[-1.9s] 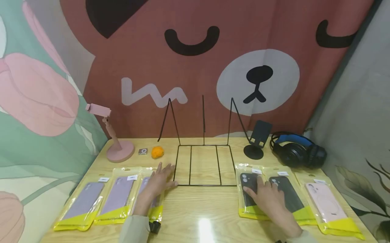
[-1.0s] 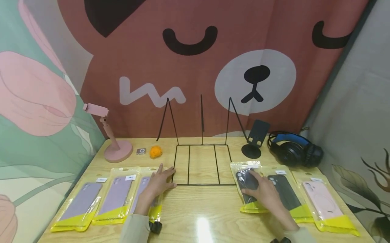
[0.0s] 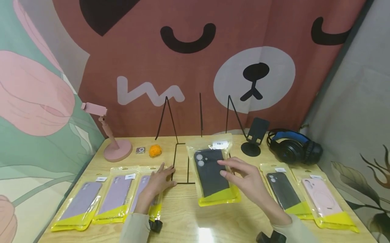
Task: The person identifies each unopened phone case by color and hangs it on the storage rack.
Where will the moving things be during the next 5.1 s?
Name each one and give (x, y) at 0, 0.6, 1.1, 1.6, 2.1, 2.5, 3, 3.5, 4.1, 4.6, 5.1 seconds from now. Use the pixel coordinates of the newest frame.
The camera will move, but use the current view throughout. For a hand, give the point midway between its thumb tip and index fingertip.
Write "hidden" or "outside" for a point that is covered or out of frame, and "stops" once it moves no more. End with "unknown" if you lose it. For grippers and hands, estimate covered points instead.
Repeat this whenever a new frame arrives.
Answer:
black phone case in yellow packet: (212, 171) (204, 156) (203, 138) (202, 124) (201, 119) stops
black phone case in yellow packet: (284, 190) (284, 190) (284, 190) (284, 190) (284, 190) (284, 190) (284, 190) (283, 192) (282, 192) (273, 192) (233, 180)
right hand: (222, 168) (214, 155) (210, 136) (208, 122) (215, 125) (236, 146) (279, 175) (282, 187) (281, 184) (273, 178) (240, 168)

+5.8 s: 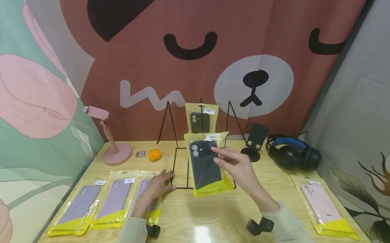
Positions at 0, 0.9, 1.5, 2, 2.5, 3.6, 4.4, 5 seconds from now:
black phone case in yellow packet: (207, 163) (204, 160) (202, 136) (202, 133) stops
pink phone case in yellow packet: (321, 204) (321, 204) (321, 204) (321, 204) (321, 204) (321, 204) (313, 204) (299, 203)
right hand: (215, 155) (212, 151) (209, 131) (210, 132) (235, 148) (322, 196) (314, 194) (299, 188)

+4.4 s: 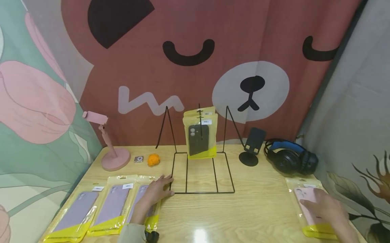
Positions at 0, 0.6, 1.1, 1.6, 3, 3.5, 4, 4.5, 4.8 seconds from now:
pink phone case in yellow packet: (311, 207) (298, 206) (278, 193) (260, 187) (232, 143) (231, 139) (230, 136) stops
right hand: (312, 197) (297, 191) (282, 180) (272, 177) (243, 137) (241, 134) (249, 142) (235, 182) (233, 187)

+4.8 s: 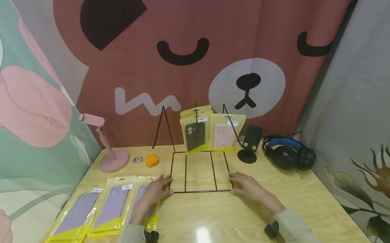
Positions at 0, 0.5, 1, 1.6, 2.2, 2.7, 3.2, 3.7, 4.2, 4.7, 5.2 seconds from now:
purple phone case in yellow packet: (77, 213) (77, 213) (77, 213) (77, 213) (78, 211) (79, 209) (68, 201) (114, 180) (144, 180) (149, 178) (158, 164)

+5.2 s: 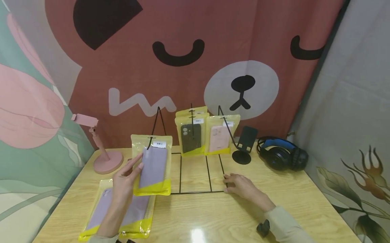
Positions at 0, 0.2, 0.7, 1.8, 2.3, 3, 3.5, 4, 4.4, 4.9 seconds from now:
purple phone case in yellow packet: (152, 165) (154, 159) (159, 144) (162, 133) stops
purple phone case in yellow packet: (102, 209) (102, 209) (102, 209) (102, 209) (108, 207) (103, 207) (92, 193) (115, 185) (139, 182) (147, 175)
left hand: (143, 159) (145, 152) (149, 138) (137, 152) (114, 197) (105, 198) (88, 180) (101, 176) (128, 173) (137, 167)

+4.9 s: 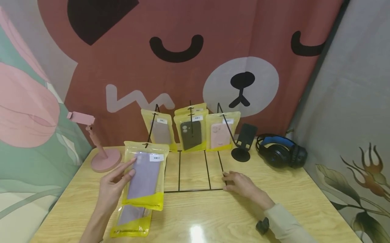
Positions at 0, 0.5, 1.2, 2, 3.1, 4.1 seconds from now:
purple phone case in yellow packet: (145, 175) (153, 152) (157, 142) (158, 138) stops
purple phone case in yellow packet: (132, 215) (132, 215) (132, 215) (132, 215) (126, 206) (126, 180)
left hand: (135, 166) (145, 144) (148, 138) (134, 195) (125, 195) (129, 175)

